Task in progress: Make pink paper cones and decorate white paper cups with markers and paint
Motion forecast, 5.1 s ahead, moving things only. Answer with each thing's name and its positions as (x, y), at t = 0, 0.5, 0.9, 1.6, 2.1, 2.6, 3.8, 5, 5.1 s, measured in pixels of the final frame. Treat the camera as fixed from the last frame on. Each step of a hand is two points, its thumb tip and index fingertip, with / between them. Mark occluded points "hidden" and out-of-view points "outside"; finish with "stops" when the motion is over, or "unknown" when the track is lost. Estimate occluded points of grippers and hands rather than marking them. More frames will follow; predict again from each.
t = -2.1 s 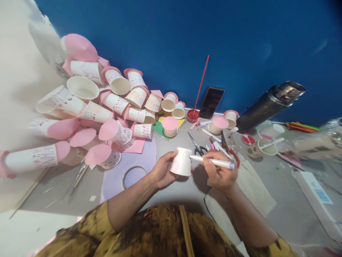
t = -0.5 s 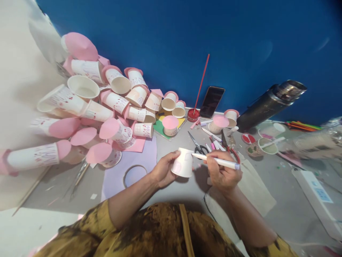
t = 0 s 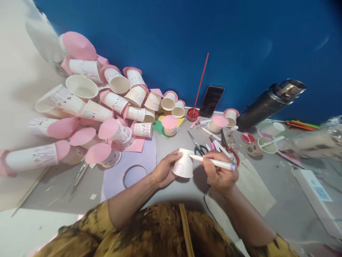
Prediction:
white paper cup with drawings: (184, 163) (183, 163) (184, 164) (183, 164) (183, 163) (184, 162) (201, 172) (184, 152) (184, 152)
white marker with purple end: (213, 161) (214, 163) (216, 163) (215, 164) (217, 164) (222, 161) (207, 154) (211, 163) (211, 164)
left hand: (184, 154)/(189, 154) (183, 153)/(188, 155) (182, 153)/(190, 155) (182, 153)/(190, 157) (182, 153)/(191, 157) (180, 152)/(189, 154) (192, 179)/(197, 162) (182, 160)/(187, 149) (183, 160)/(187, 150)
right hand: (207, 158)/(202, 160) (208, 160)/(204, 162) (209, 159)/(205, 162) (207, 160)/(204, 163) (209, 161)/(206, 164) (214, 157)/(212, 159) (201, 156)/(199, 153) (203, 160)/(200, 162) (203, 162)/(199, 164)

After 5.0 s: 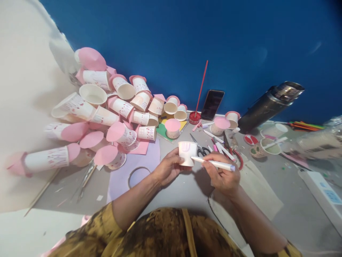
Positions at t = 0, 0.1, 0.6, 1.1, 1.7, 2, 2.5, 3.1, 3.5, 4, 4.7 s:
white marker with purple end: (214, 163) (214, 164) (216, 164) (219, 163) (218, 168) (213, 171) (223, 165) (219, 167) (215, 170) (221, 167) (217, 170)
right hand: (206, 161)/(203, 162) (206, 162)/(202, 164) (209, 161)/(205, 163) (212, 161)/(208, 163) (210, 165)/(206, 167) (204, 168)/(201, 171) (215, 161)/(212, 165) (211, 164)/(208, 166) (207, 166)/(203, 169) (212, 163)/(209, 165) (208, 165)/(205, 170)

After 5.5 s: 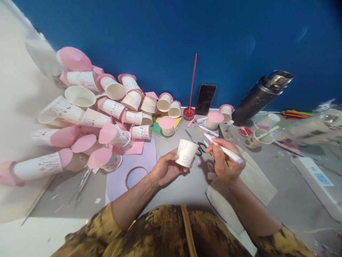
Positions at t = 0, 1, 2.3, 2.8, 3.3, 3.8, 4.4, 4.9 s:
white paper cup with drawings: (186, 153) (181, 148) (182, 149) (182, 150) stops
white marker with purple end: (223, 148) (200, 150) (211, 153) stops
left hand: (180, 158)/(189, 151) (186, 158)/(187, 148) (189, 160)/(178, 137) (191, 162)/(179, 137) (192, 162)/(179, 137) stops
right hand: (214, 147)/(211, 143) (197, 151)/(193, 150) (204, 151)/(203, 150) (201, 153)/(199, 152) (201, 153)/(198, 153) (203, 151)/(201, 151) (201, 154)/(198, 154) (203, 151)/(201, 154)

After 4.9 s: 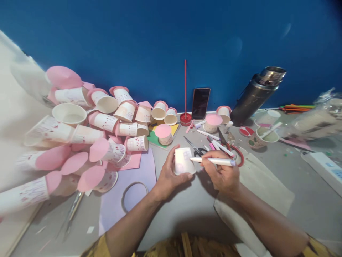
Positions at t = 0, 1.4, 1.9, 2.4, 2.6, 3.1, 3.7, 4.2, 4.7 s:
white paper cup with drawings: (184, 161) (186, 163) (186, 161) (180, 158) (179, 156) (178, 155) (178, 154) (174, 152) (175, 154)
white marker with purple end: (213, 161) (216, 159) (222, 153) (214, 164) (223, 148) (209, 159) (206, 165) stops
white marker with pink end: hidden hidden hidden hidden hidden hidden (212, 152) (219, 151) (209, 165)
left hand: (194, 175)/(180, 147) (193, 177)/(184, 149) (191, 173)/(184, 148) (187, 170)/(184, 148) (187, 170)/(180, 145) (181, 164)/(176, 146) (178, 162)/(176, 146) (180, 164)/(173, 142) (183, 167)/(172, 141)
right hand: (205, 158)/(202, 162) (207, 157)/(205, 161) (214, 148)/(211, 151) (204, 162)/(203, 162) (213, 146)/(211, 146) (216, 167)/(203, 159) (217, 158)/(215, 152) (215, 161)/(212, 148) (204, 165)/(203, 163)

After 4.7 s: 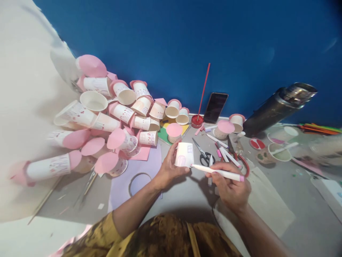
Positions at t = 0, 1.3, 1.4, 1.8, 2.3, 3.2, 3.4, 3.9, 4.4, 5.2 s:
white paper cup with drawings: (184, 155) (186, 157) (186, 157) (187, 157) (189, 157) (188, 157) (190, 158) stops
white marker with pink end: (217, 172) (217, 170) (217, 170) (219, 169) (221, 169) (222, 172) (221, 171) (221, 171) (221, 169) (223, 167)
left hand: (191, 169)/(182, 142) (193, 172)/(184, 142) (192, 172)/(184, 142) (192, 171)/(185, 144) (191, 173)/(189, 146) (184, 172)/(190, 149) (184, 171)/(192, 149) (188, 172)/(193, 156) (184, 170)/(194, 153) (187, 169)/(195, 155)
right hand: (212, 172)/(211, 169) (211, 169)/(209, 168) (211, 169)/(210, 167) (213, 168)/(211, 167) (214, 168)/(213, 167) (217, 169)/(214, 172) (217, 168)/(214, 170) (215, 169)/(212, 170) (218, 166)/(214, 168) (219, 165)/(214, 167)

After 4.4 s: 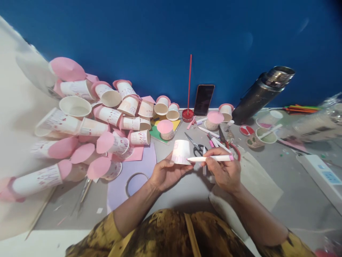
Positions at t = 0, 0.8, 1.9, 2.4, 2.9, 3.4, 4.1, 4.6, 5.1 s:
left hand: (176, 165)/(186, 148) (179, 163)/(187, 149) (177, 157)/(191, 152) (179, 155)/(190, 155) (178, 153)/(190, 151) (178, 153)/(189, 154) (179, 154)/(191, 151) (178, 154)/(189, 154) (177, 154)/(190, 155)

